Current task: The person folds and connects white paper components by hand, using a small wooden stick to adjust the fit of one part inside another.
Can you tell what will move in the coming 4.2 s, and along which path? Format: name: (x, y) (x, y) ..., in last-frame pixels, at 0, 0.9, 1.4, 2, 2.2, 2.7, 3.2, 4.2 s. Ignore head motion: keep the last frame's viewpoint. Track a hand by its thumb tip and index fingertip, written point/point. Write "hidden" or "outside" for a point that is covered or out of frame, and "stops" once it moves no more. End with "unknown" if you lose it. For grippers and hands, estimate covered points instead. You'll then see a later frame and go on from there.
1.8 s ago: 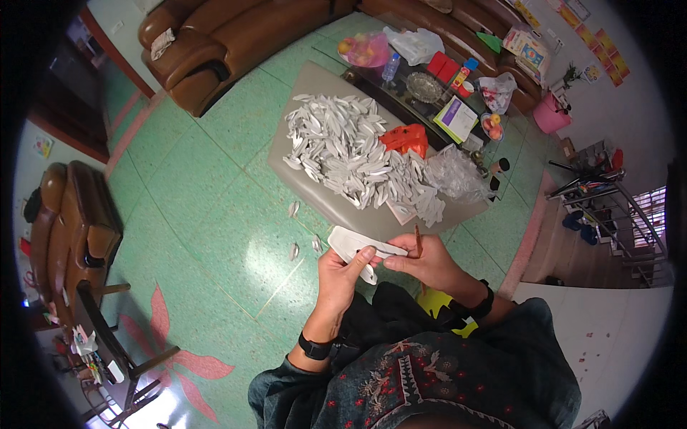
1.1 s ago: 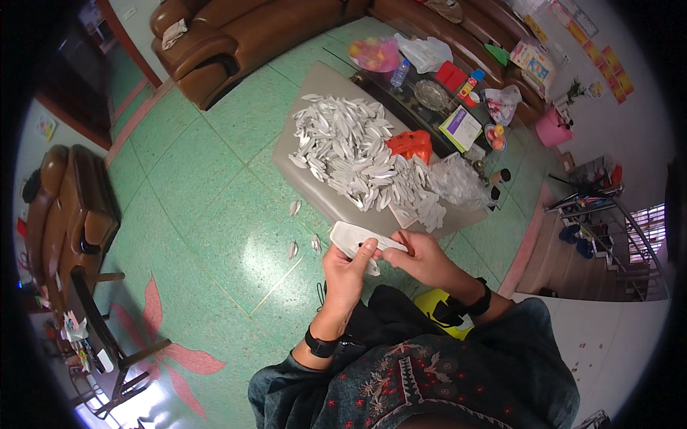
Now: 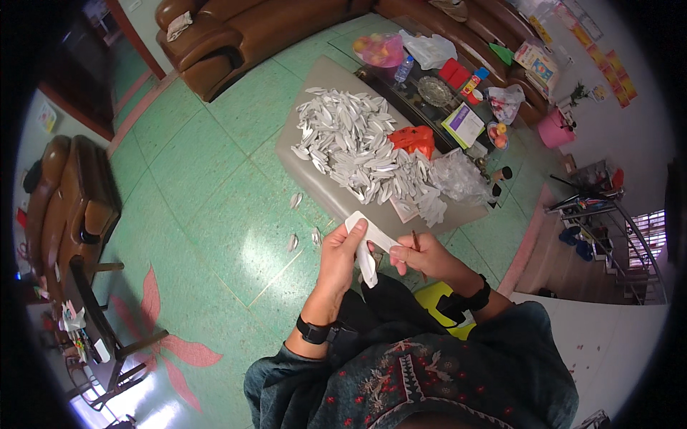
white V-shaped paper piece: (370, 232) (374, 213) (371, 216) (364, 216) (363, 217) (362, 219) (363, 221) (407, 227)
thin wooden stick: (416, 245) (424, 223) (421, 225) (425, 232) (423, 233) (424, 235) (427, 242) (439, 259)
left hand: (361, 219)/(370, 222) (387, 229)/(387, 229) (389, 236)/(386, 239) (382, 237)/(382, 236) (381, 238)/(379, 237) (381, 242)/(376, 240) (378, 246)/(378, 239) (400, 268)/(396, 258)
right hand: (394, 246)/(395, 261) (401, 229)/(401, 234) (397, 232)/(397, 235) (399, 238)/(395, 236) (397, 240)/(393, 235) (395, 239)/(395, 237) (399, 246)/(398, 235) (413, 259)/(412, 259)

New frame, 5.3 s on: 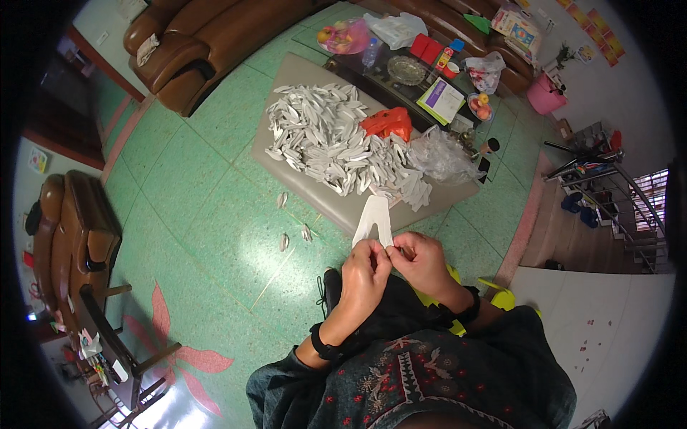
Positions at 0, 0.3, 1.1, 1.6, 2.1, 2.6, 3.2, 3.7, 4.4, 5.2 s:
white V-shaped paper piece: (376, 217) (377, 216) (349, 236) (348, 233) (363, 237) (383, 249) (393, 245) (390, 239) (392, 240) (399, 235)
thin wooden stick: (414, 244) (417, 242) (403, 267) (398, 259) (411, 248) (408, 242) (414, 238) (409, 237) (416, 238) (424, 238)
left hand: (382, 248)/(377, 248) (371, 248)/(361, 239) (363, 242)/(364, 240) (363, 239)/(362, 237) (356, 248)/(368, 243) (378, 269)/(386, 267) (377, 264)/(378, 253) (379, 255)/(377, 252) (382, 249)/(377, 252) (388, 252)/(382, 248)
right hand: (389, 248)/(395, 244) (395, 245)/(400, 241) (376, 261)/(372, 259) (371, 261)/(371, 261) (387, 249)/(383, 247) (382, 252)/(381, 250) (392, 243)/(389, 248) (389, 238)/(386, 243) (387, 238)/(391, 236) (399, 233)/(396, 239)

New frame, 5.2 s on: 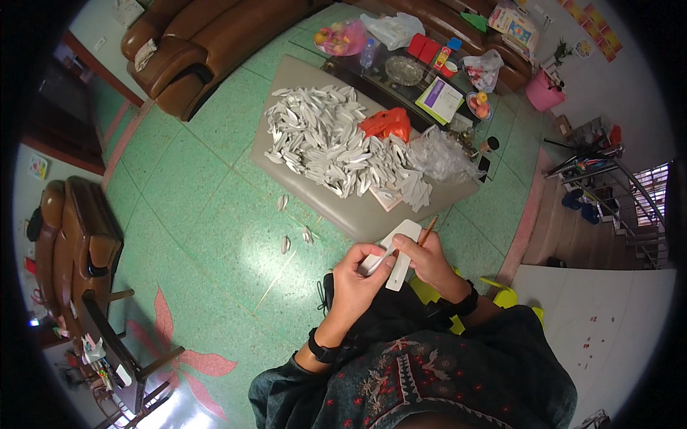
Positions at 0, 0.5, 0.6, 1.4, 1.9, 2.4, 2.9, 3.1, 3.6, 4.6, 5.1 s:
white V-shaped paper piece: (398, 238) (394, 241) (394, 242) (401, 238) (362, 214) (360, 209) (358, 210) (355, 208) (353, 215) (353, 251) (377, 237)
thin wooden stick: (423, 240) (422, 244) (422, 245) (426, 244) (413, 261) (405, 264) (404, 257) (405, 247) (404, 250) (399, 230) (396, 222)
left hand: (387, 255)/(381, 251) (379, 254)/(373, 254) (378, 254)/(372, 255) (376, 260)/(370, 256) (366, 244)/(352, 226) (364, 234)/(348, 219) (367, 233)/(363, 221) (365, 230)/(363, 224) (359, 228)/(358, 232) (350, 231)/(357, 231) (377, 220)/(382, 226)
right hand: (397, 236)/(395, 242) (397, 238)/(394, 242) (397, 237)/(394, 243) (398, 237)/(395, 241) (400, 237)/(391, 240) (382, 248)/(380, 240) (380, 245)/(378, 241) (380, 246)/(380, 243) (380, 253)/(381, 252) (373, 250)/(375, 255) (387, 235)/(388, 245)

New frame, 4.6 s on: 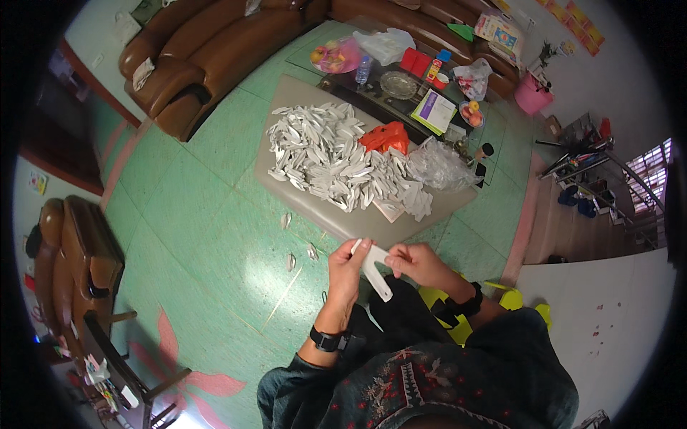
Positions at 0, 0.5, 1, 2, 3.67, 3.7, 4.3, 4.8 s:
white V-shaped paper piece: (370, 258) (389, 246) (416, 204) hidden hidden hidden hidden hidden
white V-shaped paper piece: hidden hidden hidden (348, 171) (367, 243) (365, 244) (355, 235) (350, 246)
thin wooden stick: (411, 237) (407, 230) (425, 228) (448, 225) (409, 242) (408, 242) hidden hidden
left hand: (367, 240)/(372, 239) (388, 229)/(394, 235) (409, 204)/(413, 219) (347, 172)/(344, 176) (368, 243)/(359, 227) (367, 244)/(357, 228) (356, 239)/(346, 220) (337, 233)/(338, 229)
right hand: (390, 256)/(391, 262) (399, 242)/(401, 252) (425, 209)/(426, 220) (439, 220)/(438, 228) (378, 240)/(380, 223) (377, 240)/(379, 224) (368, 230)/(367, 223) (364, 235)/(361, 224)

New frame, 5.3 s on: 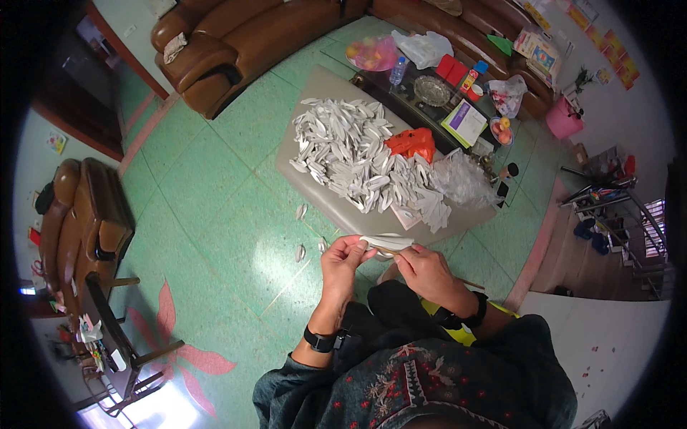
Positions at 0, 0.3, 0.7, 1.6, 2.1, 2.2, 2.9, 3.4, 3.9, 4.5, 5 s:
white V-shaped paper piece: (385, 243) (390, 252) (393, 251) (379, 254) (379, 262) (371, 252) (389, 246) (394, 232) (382, 257) (375, 248) (373, 240)
thin wooden stick: (424, 266) (426, 262) (432, 267) (410, 262) (408, 257) (407, 261) (422, 261) (431, 256) (423, 260) (407, 260) (400, 261)
left hand: (360, 239)/(364, 234) (364, 243)/(371, 240) (369, 242)/(374, 238) (362, 244)/(366, 246) (372, 248)/(368, 241) (372, 249)/(367, 241) (389, 240)/(391, 238) (379, 240)/(376, 228) (368, 236)/(371, 236) (376, 245)/(376, 238) (354, 231)/(360, 230)
right hand: (400, 255)/(401, 252) (405, 255)/(409, 250) (410, 255)/(412, 251) (390, 253)/(394, 253) (390, 251)/(395, 253) (391, 254)/(396, 259) (401, 247)/(411, 250) (401, 246)/(411, 246) (391, 253)/(401, 254) (384, 250)/(392, 254) (380, 250)/(386, 250)

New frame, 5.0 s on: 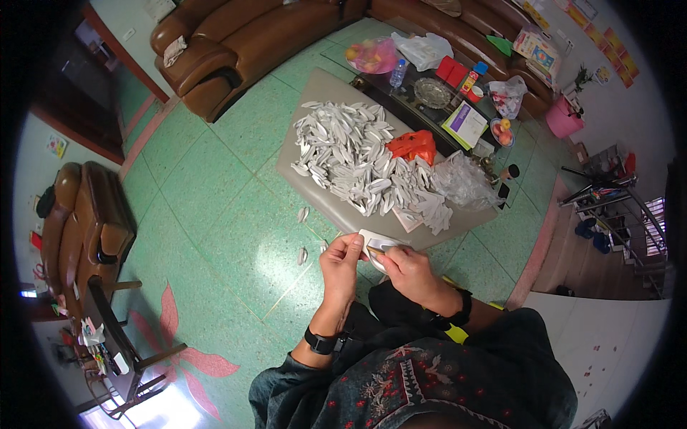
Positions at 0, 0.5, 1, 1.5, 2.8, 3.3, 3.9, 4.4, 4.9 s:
white V-shaped paper piece: (377, 245) (382, 243) (391, 265) (391, 253) (394, 280) (388, 280) (395, 279) (389, 282) (384, 284)
thin wooden stick: (404, 265) (405, 240) (410, 251) (403, 256) (409, 252) (413, 259) (419, 269) (418, 263) (426, 264)
left hand: (358, 235)/(364, 234) (364, 232)/(368, 235) (380, 243)/(380, 243) (381, 251)/(376, 243) (386, 264)/(383, 264) (376, 261)/(377, 258) (388, 258)/(390, 261) (370, 262)/(372, 265) (356, 270)/(359, 267)
right hand: (383, 254)/(390, 254) (392, 239)/(401, 241) (398, 256)/(406, 242) (392, 253)/(400, 249) (394, 255)/(393, 257) (396, 265)/(397, 256) (403, 265)/(403, 259) (408, 262)/(406, 254) (410, 261)/(406, 253)

